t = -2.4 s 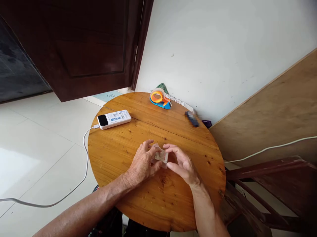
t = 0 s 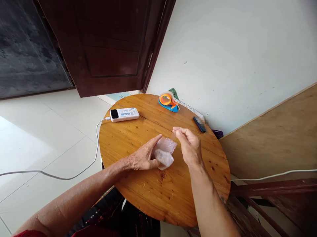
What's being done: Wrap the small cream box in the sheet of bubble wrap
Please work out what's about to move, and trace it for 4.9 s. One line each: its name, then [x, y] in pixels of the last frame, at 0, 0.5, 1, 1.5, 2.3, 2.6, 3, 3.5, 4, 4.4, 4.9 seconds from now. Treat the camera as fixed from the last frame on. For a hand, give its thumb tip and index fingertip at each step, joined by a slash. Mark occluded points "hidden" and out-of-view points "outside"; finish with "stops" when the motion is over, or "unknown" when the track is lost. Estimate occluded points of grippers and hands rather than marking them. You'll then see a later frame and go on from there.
small cream box: [164, 159] [161, 163] [157, 167] [158, 159] [162, 151] [161, 151] [161, 151] [161, 151] [161, 150] [174, 145] [199, 158]
pink bubble wrap sheet: [164, 153] [162, 155] [160, 156] [159, 150] [165, 140] [165, 143] [166, 143] [157, 156] [158, 157] [158, 155] [158, 155]
left hand: [158, 163]/[162, 135] [162, 150]/[163, 139] [164, 132]/[167, 134] [160, 131]/[154, 129] [147, 127]/[147, 124] [153, 133]/[156, 129] [167, 144]/[164, 141] [164, 187]/[165, 190] [157, 167]/[157, 138] [160, 170]/[158, 141] [161, 170]/[161, 144]
right hand: [176, 130]/[174, 131] [182, 131]/[179, 136] [171, 138]/[172, 145] [175, 133]/[172, 138] [180, 138]/[177, 137] [179, 139]/[177, 136] [179, 140]/[177, 136] [179, 140]/[179, 135] [160, 154]/[158, 139] [174, 151]/[169, 142] [193, 152]/[191, 142]

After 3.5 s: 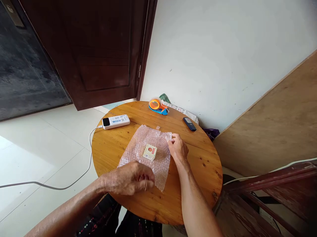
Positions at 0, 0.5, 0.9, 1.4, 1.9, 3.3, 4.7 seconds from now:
small cream box: [150, 152] [150, 150] [164, 146] [188, 155] [191, 156] [188, 157] [151, 151]
left hand: [151, 183]/[153, 187] [149, 168]/[148, 140] [152, 171]/[150, 143] [154, 171]/[152, 146] [154, 173]/[152, 146] [168, 199]/[165, 169] [150, 183]/[145, 172]
right hand: [170, 141]/[170, 136] [150, 155]/[148, 141] [164, 151]/[159, 142] [181, 150]/[179, 141] [161, 150]/[161, 142] [183, 155]/[185, 141] [154, 157]/[152, 148]

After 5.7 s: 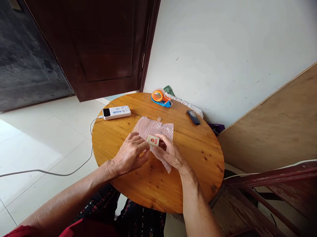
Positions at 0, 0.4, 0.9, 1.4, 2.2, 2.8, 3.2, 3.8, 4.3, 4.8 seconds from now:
small cream box: [153, 142] [154, 143] [155, 145] [155, 147] [153, 144] hidden hidden [158, 147] [160, 149] hidden
pink bubble wrap sheet: [154, 140] [157, 136] [156, 136] [157, 137] [152, 135] [152, 134] [156, 133] [160, 139] [162, 139] [157, 134]
left hand: [147, 149]/[147, 152] [152, 139]/[152, 141] [151, 137]/[152, 140] [150, 140]/[152, 141] [143, 130]/[142, 131] [136, 139]/[134, 137] [142, 137]/[140, 138] [150, 144]/[151, 149] [154, 145]/[153, 147] [157, 144]/[156, 145]
right hand: [153, 145]/[153, 136] [167, 135]/[157, 135] [159, 141]/[160, 144] [160, 142]/[162, 146] [153, 149]/[148, 144] [149, 148]/[148, 144] [150, 147]/[148, 137] [167, 147]/[166, 133] [167, 145]/[175, 136] [157, 137]/[160, 131]

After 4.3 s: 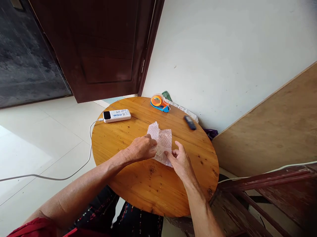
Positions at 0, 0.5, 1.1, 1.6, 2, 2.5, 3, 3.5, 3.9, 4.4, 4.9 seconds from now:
pink bubble wrap sheet: [160, 143] [156, 138] [156, 138] [156, 139] [156, 140] [156, 141] [156, 140] [157, 139] [154, 146] [154, 155] [158, 152]
left hand: [153, 149]/[152, 151] [157, 148]/[155, 149] [158, 149]/[155, 139] [155, 153]/[157, 138] [152, 154]/[160, 134] [152, 154]/[160, 136] [151, 154]/[160, 147] [153, 153]/[155, 144] [152, 150]/[149, 132] [151, 158]/[154, 152] [154, 154]/[155, 149]
right hand: [166, 149]/[174, 140] [156, 141]/[159, 135] [159, 149]/[157, 134] [162, 143]/[160, 131] [165, 133]/[166, 125] [159, 130]/[166, 126] [157, 130]/[159, 130] [159, 132]/[161, 133] [159, 145]/[159, 140] [160, 157]/[165, 139] [161, 152]/[162, 137]

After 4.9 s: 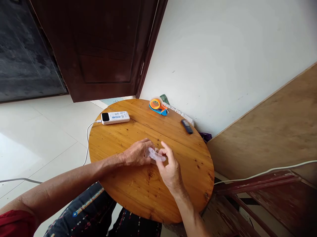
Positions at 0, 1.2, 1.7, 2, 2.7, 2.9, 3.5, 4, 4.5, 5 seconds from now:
pink bubble wrap sheet: [156, 155] [153, 149] stops
left hand: [152, 158]/[153, 152] [152, 150]/[152, 144] [151, 150]/[154, 132] [153, 149]/[154, 134] [153, 148]/[156, 142] [149, 148]/[154, 141] [150, 147]/[153, 143] [149, 147]/[153, 143] [150, 148]/[154, 144] [146, 140]/[150, 130]
right hand: [159, 156]/[161, 141] [159, 137]/[161, 131] [157, 141]/[158, 133] [157, 141]/[157, 133] [157, 144]/[154, 137] [157, 146]/[154, 136] [164, 147]/[160, 136] [163, 146]/[161, 133] [158, 153]/[156, 138] [160, 152]/[158, 139]

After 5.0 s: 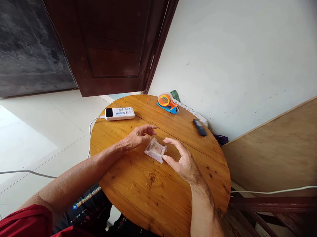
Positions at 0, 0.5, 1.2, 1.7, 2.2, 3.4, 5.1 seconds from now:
small cream box: [156, 150] [156, 151] [156, 151] [157, 152] [156, 151] [155, 163] [154, 157]
pink bubble wrap sheet: [156, 150] [156, 150] [156, 151] [156, 151] [156, 151] [157, 156] [159, 146]
left hand: [151, 140]/[156, 129] [152, 147]/[158, 136] [154, 149]/[158, 137] [153, 150]/[159, 138] [153, 149]/[158, 138] [156, 149]/[164, 140] [146, 128]/[141, 129]
right hand: [165, 154]/[165, 140] [161, 154]/[159, 149] [163, 153]/[164, 153] [167, 148]/[165, 151] [162, 150]/[160, 154] [164, 145]/[166, 149] [182, 139]/[182, 141]

